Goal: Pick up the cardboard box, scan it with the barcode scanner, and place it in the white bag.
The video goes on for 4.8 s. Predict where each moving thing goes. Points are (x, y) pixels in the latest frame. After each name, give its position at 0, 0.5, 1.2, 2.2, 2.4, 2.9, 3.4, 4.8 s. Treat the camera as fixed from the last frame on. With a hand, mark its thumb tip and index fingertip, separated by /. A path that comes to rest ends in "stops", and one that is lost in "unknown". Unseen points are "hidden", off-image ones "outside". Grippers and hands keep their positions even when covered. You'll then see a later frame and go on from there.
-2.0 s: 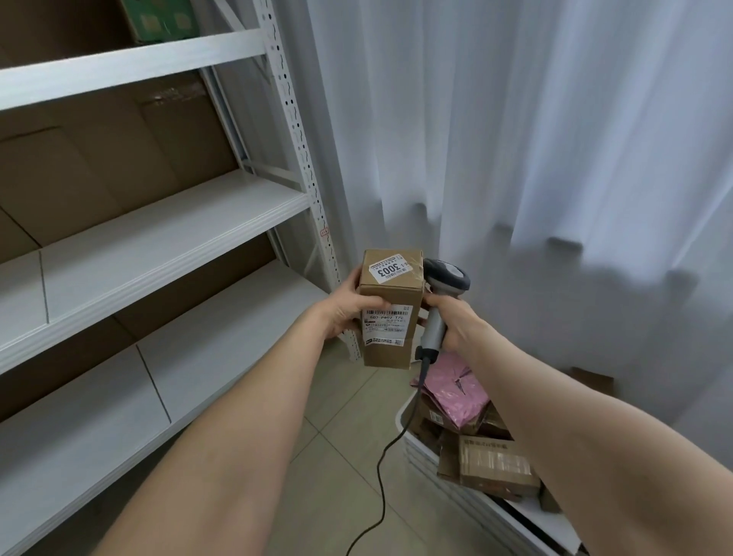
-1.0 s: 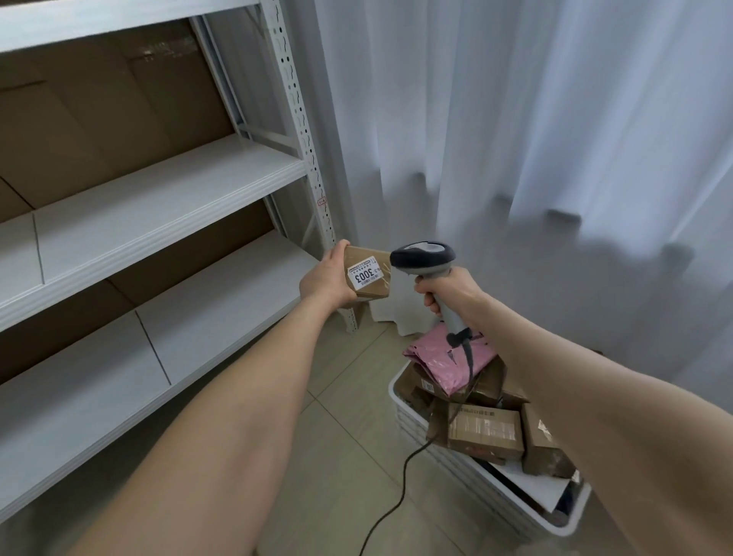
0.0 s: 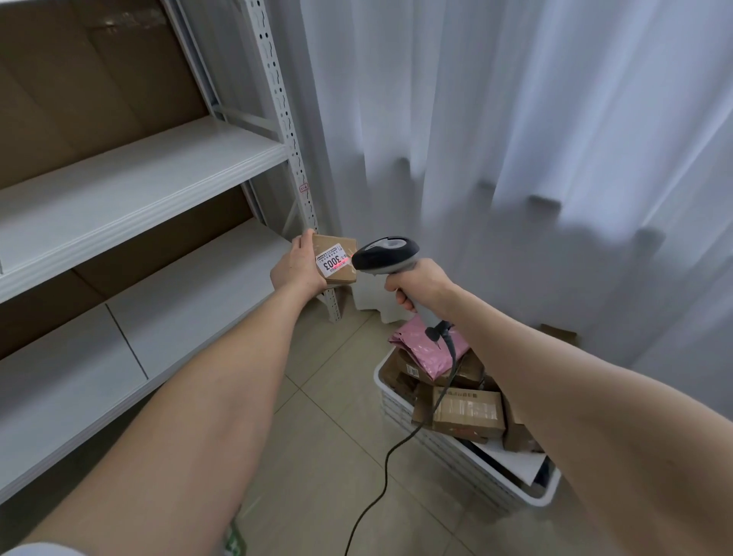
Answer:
long cardboard box: (334, 260) (327, 258) (318, 255) (180, 407) (127, 458) outside outside outside
corded barcode scanner: (404, 277) (398, 273) (390, 270) (233, 380) (187, 433) outside outside outside
left hand: (333, 284)/(312, 234) (326, 282)/(304, 232) (320, 280)/(293, 232) (145, 325)/(138, 351) (122, 430)/(113, 434) outside outside outside
right hand: (390, 287)/(389, 289) (384, 282)/(384, 284) (372, 278)/(373, 278) (200, 392)/(211, 385) (153, 446)/(163, 438) outside outside outside

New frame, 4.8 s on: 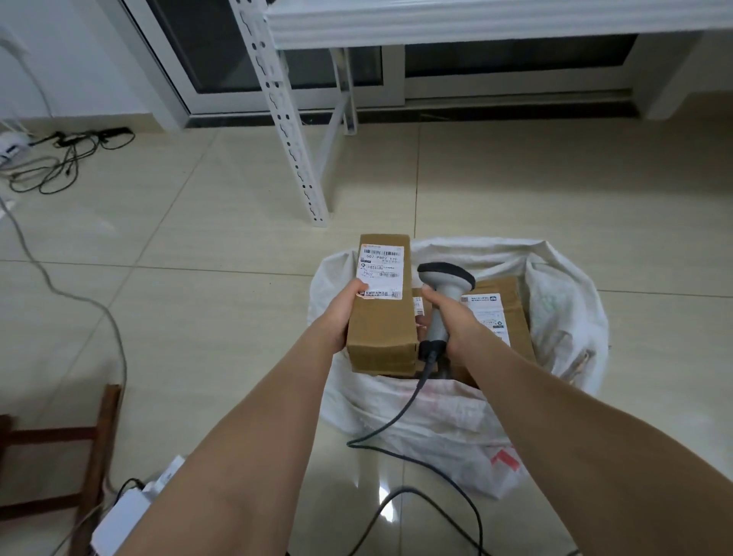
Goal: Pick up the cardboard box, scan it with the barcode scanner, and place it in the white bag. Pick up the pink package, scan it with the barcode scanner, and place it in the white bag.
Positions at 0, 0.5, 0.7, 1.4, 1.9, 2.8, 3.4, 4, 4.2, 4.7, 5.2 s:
long cardboard box: (383, 303) (391, 312) (391, 328) (371, 299) (357, 292) (360, 289) (354, 294) (349, 280) (349, 280) (349, 280) hidden
corded barcode scanner: (441, 304) (441, 304) (434, 302) (405, 267) (396, 309) (407, 311) (435, 301) (467, 296) (513, 281) hidden hidden
white woven bag: (458, 367) (458, 367) (462, 365) (450, 353) (435, 355) (439, 330) (443, 355) stops
left hand: (368, 287)/(382, 294) (355, 295)/(330, 299) (358, 332)/(322, 345) (342, 331)/(330, 332) (361, 325)/(352, 279) (311, 253)/(320, 253) (360, 332)/(370, 309) (389, 305)/(383, 300) (415, 279)/(420, 272) outside unknown
right hand: (411, 283)/(422, 300) (397, 304)/(422, 307) (399, 311)/(418, 314) (371, 286)/(390, 287) (375, 325)/(386, 323) (394, 332)/(402, 321) (420, 320)/(427, 310) (449, 313)/(454, 308) (484, 273)/(486, 288) unknown

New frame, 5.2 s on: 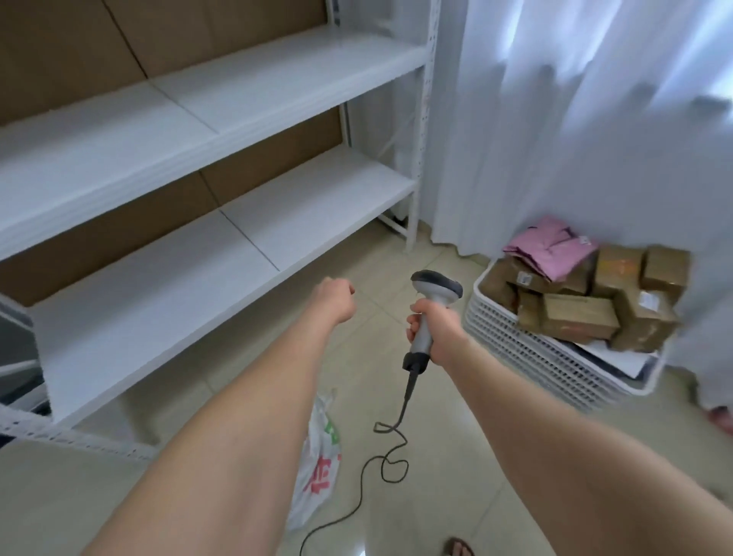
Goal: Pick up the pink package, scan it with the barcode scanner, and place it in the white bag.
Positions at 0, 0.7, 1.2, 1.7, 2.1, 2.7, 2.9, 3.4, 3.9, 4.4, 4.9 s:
corded barcode scanner: (429, 312) (693, 268) (655, 236) (592, 251) (597, 250) (667, 185) (697, 175) (718, 153) (689, 142) (665, 145) (680, 125)
pink plastic package: (551, 248) (551, 248) (551, 248) (550, 255) (552, 252) (642, 178) (650, 168) (634, 135) (605, 129) (590, 111) (573, 110)
left hand: (338, 299)/(352, 288) (600, 248)/(594, 243) (585, 231)/(575, 223) (544, 236)/(518, 224) (544, 227)/(530, 232) (621, 172)/(640, 166) (656, 167)/(683, 153) (610, 139)/(547, 141) (578, 106)/(569, 110) (569, 107)/(558, 109) (587, 107)/(581, 118)
right hand: (411, 314)/(415, 313) (667, 262)/(670, 261) (638, 234)/(639, 233) (581, 248)/(581, 253) (585, 248)/(585, 253) (657, 161)/(647, 187) (689, 142)/(672, 170) (696, 142)/(695, 147) (668, 128)/(665, 143) (641, 145)/(649, 150) (659, 134)/(662, 130)

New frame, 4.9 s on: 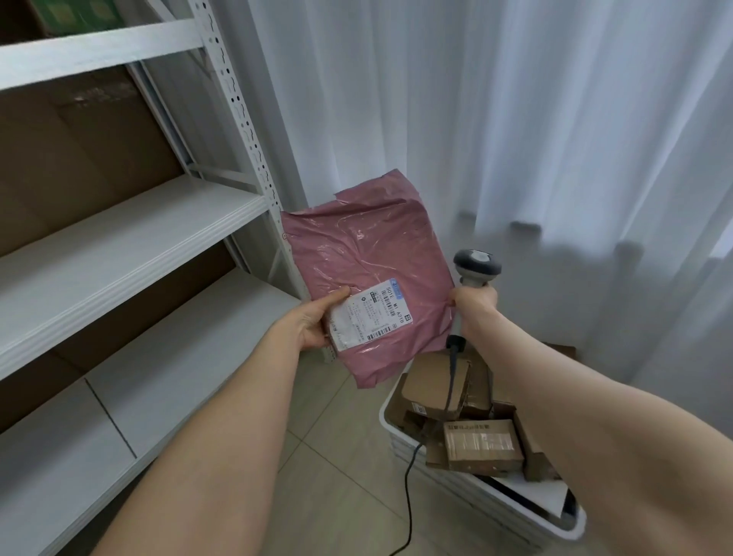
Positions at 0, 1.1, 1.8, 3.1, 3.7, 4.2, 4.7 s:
corded barcode scanner: (470, 287) (446, 263) (424, 308) (406, 297) (390, 295) (371, 298) (333, 350)
pink plastic package: (371, 275) (372, 323) (350, 307) (323, 301) (311, 300) (294, 303) (244, 344)
left hand: (356, 296)/(357, 304) (354, 303)/(318, 281) (306, 300)/(294, 308) (279, 297)/(267, 306) (266, 296)/(256, 305) (250, 301)/(242, 310) (208, 350)/(202, 357)
right hand: (450, 300)/(458, 288) (437, 285)/(439, 272) (407, 316)/(408, 317) (391, 306)/(390, 308) (373, 305)/(372, 306) (356, 309)/(355, 310) (310, 359)/(318, 356)

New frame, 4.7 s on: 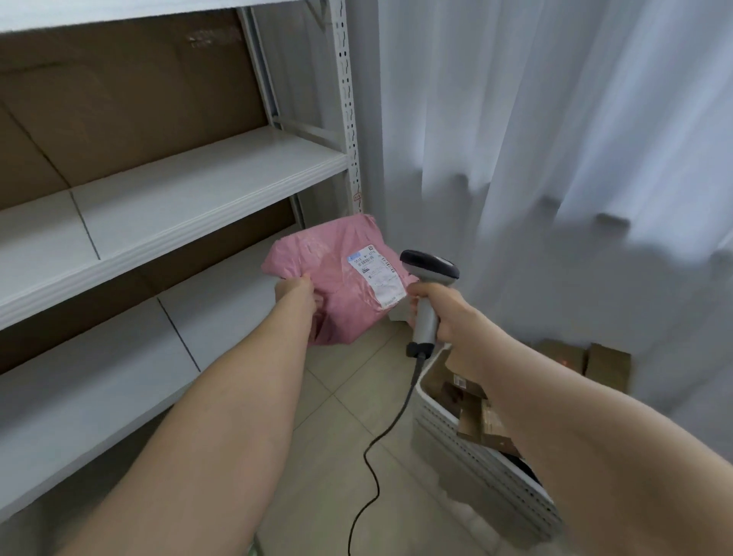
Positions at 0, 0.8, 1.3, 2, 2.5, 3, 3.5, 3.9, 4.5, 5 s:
corded barcode scanner: (427, 292) (226, 434) outside outside outside outside outside outside outside (154, 534)
pink plastic package: (340, 276) (159, 442) outside outside outside outside outside stops
left hand: (310, 275)/(301, 282) (129, 469)/(119, 483) outside outside outside outside outside outside outside (93, 555)/(101, 534)
right hand: (405, 297)/(411, 296) (202, 458)/(201, 442) outside outside outside outside outside outside outside (147, 549)/(141, 549)

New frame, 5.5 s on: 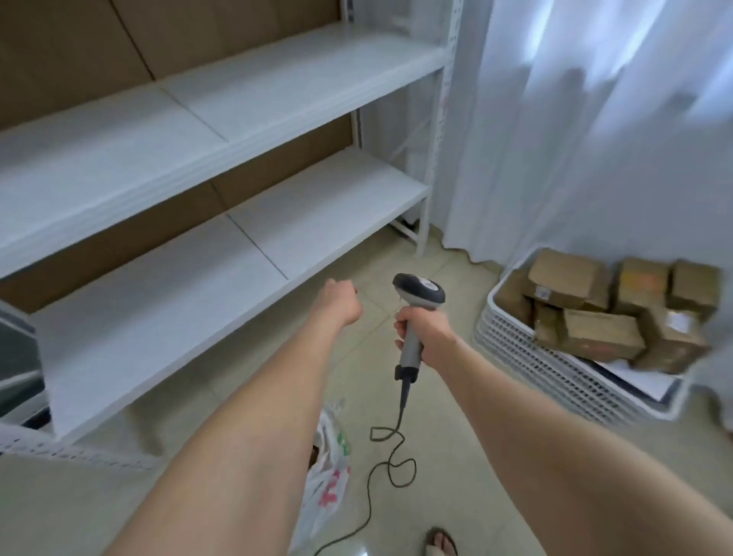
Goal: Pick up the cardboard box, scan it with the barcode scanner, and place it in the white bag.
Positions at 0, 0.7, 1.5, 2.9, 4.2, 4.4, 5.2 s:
corded barcode scanner: (416, 316) (662, 262) (612, 264) (702, 164) (669, 113) (669, 110) (632, 121)
flat cardboard box: (565, 279) (565, 279) (564, 274) (647, 139) (593, 140) (589, 139) (559, 137)
left hand: (346, 302)/(351, 288) (591, 238)/(586, 231) (555, 255)/(539, 249) (617, 131)/(600, 141) (574, 145)/(547, 149) (569, 144)/(543, 150) (538, 136)/(516, 152)
right hand: (397, 321)/(402, 319) (640, 261)/(646, 260) (602, 259)/(608, 266) (686, 166)/(686, 163) (652, 115)/(650, 116) (651, 112)/(649, 114) (614, 120)/(611, 124)

